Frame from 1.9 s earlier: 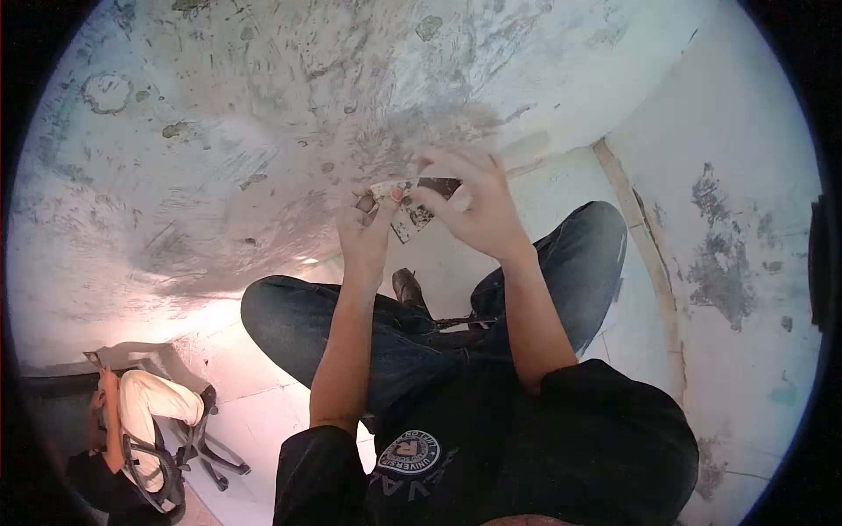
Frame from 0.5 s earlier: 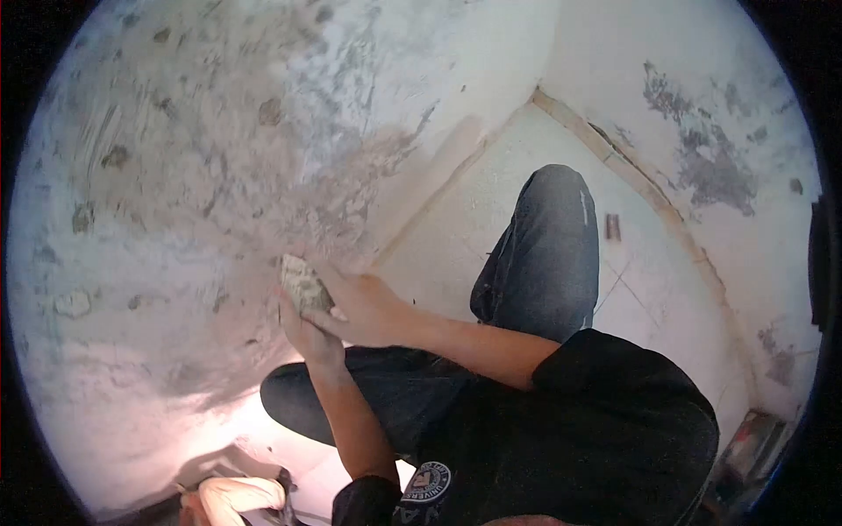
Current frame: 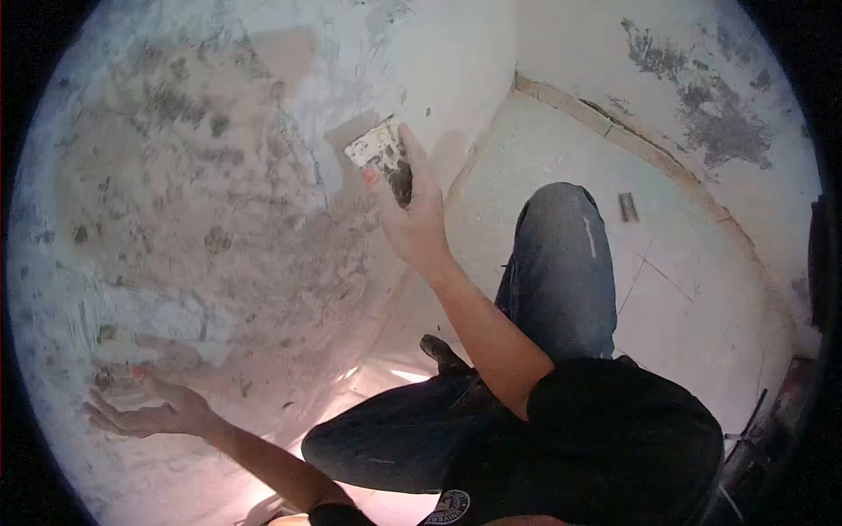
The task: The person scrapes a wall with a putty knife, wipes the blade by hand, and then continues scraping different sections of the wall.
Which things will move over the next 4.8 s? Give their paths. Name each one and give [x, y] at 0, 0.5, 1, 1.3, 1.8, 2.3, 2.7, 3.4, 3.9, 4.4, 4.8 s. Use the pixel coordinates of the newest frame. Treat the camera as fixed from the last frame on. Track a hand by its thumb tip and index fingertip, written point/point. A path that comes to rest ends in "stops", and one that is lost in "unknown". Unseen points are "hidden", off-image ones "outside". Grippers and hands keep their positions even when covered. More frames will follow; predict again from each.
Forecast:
paint-stained metal putty knife: [388, 160] [385, 114] [380, 118] [386, 124] [391, 109] [391, 108] [393, 106] stops
left hand: [132, 372]/[85, 390] [126, 303]/[70, 325] [113, 325]/[71, 348] [125, 313]/[73, 326] [132, 304]/[73, 320] [127, 311]/[72, 332] [124, 311]/[73, 327] [132, 304]/[71, 328] [125, 309]/[71, 334] [114, 321]/[71, 341] [125, 316]/[67, 345]
right hand: [364, 176]/[401, 129] [370, 124]/[405, 93] [364, 129]/[399, 98] [369, 125]/[403, 96] [375, 118]/[408, 90] [372, 122]/[405, 89] [375, 117]/[406, 87] [371, 119]/[406, 81] [379, 110]/[412, 83] [374, 110]/[410, 80] [383, 111]/[412, 84]

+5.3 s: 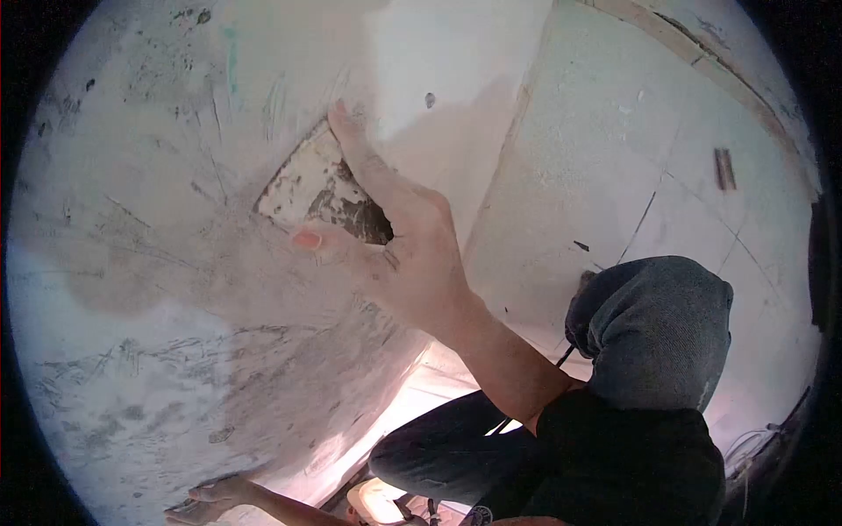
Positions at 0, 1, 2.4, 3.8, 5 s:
paint-stained metal putty knife: [329, 196] [330, 181] [391, 165] [348, 456] hidden
left hand: [185, 488]/[166, 507] [190, 485]/[165, 505] [192, 491]/[167, 508] [354, 481]/[345, 443] [381, 406]/[403, 353]
right hand: [298, 234]/[345, 107] [298, 202]/[362, 76] [353, 181]/[399, 103] [347, 464]/[385, 455] [392, 438]/[397, 397]

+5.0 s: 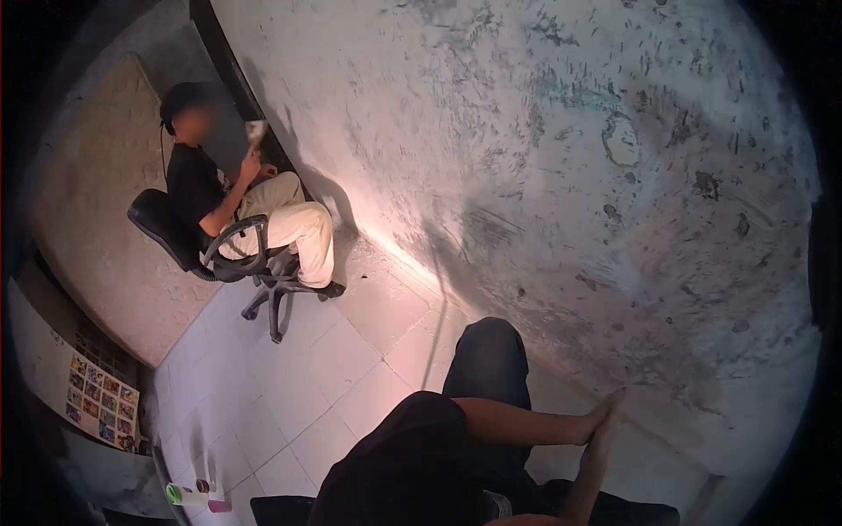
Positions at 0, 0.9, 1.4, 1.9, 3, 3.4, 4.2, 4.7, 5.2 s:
paint-stained metal putty knife: hidden [621, 431] [678, 462] hidden [748, 411] stops
left hand: [620, 392]/[621, 396] [646, 401]/[638, 404] [705, 460]/[722, 416] unknown
right hand: [608, 405]/[609, 397] [615, 430]/[623, 416] [694, 456]/[689, 435] [772, 440]/[776, 433] [748, 401]/[750, 418] stops

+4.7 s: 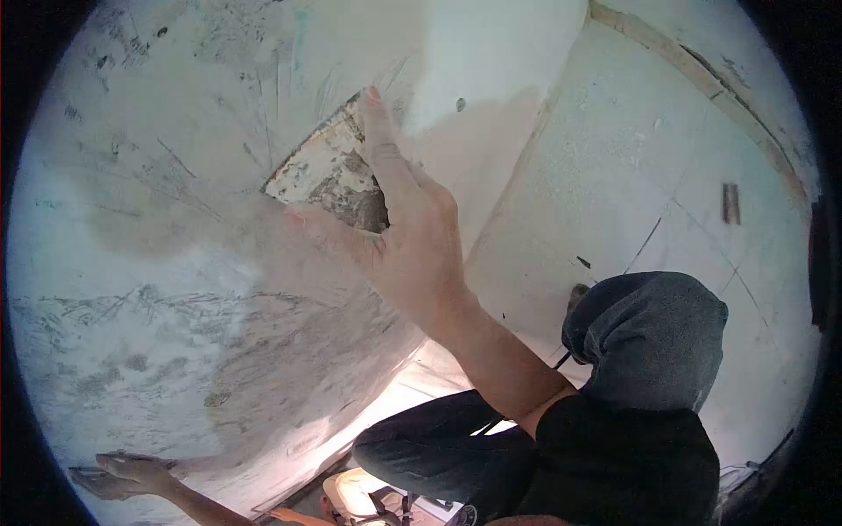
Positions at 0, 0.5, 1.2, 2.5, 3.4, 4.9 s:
paint-stained metal putty knife: [337, 178] [341, 181] [330, 186] [335, 174] [346, 173] [502, 460]
right hand: [295, 232]/[372, 110] [302, 215]/[384, 97] [300, 209]/[381, 95] [285, 198]/[394, 74] [303, 228]/[375, 105] [515, 483]/[513, 406]

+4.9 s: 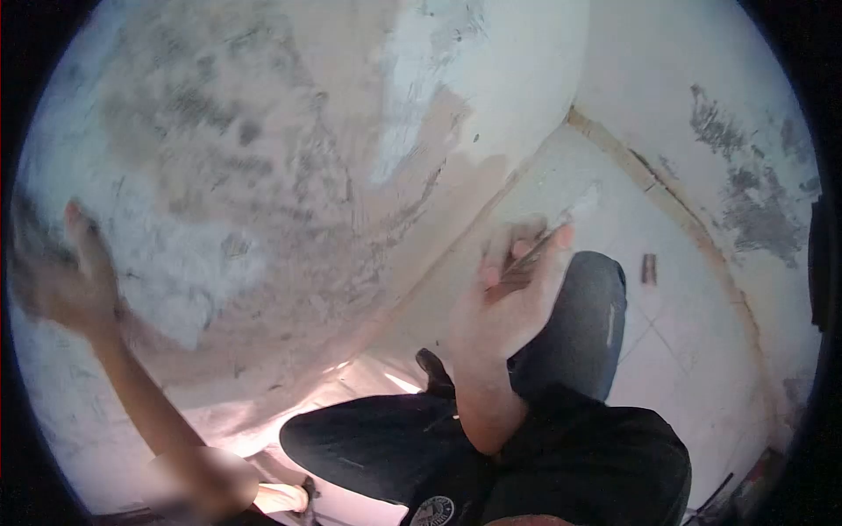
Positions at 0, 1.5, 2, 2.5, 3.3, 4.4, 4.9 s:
paint-stained metal putty knife: [542, 245] [348, 345] [332, 349] [335, 347] [323, 404] [371, 294] [451, 143]
left hand: [66, 207]/[30, 210] [318, 352]/[329, 340] [309, 355]/[321, 340] [307, 353]/[323, 340] [274, 391]/[290, 363] [225, 405]/[209, 393] [130, 290]/[81, 302]
right hand: [560, 234]/[547, 201] [369, 340]/[378, 344] [372, 332]/[380, 334] [366, 338]/[371, 337] [356, 402]/[351, 399] [382, 301]/[383, 265] [436, 150]/[472, 136]

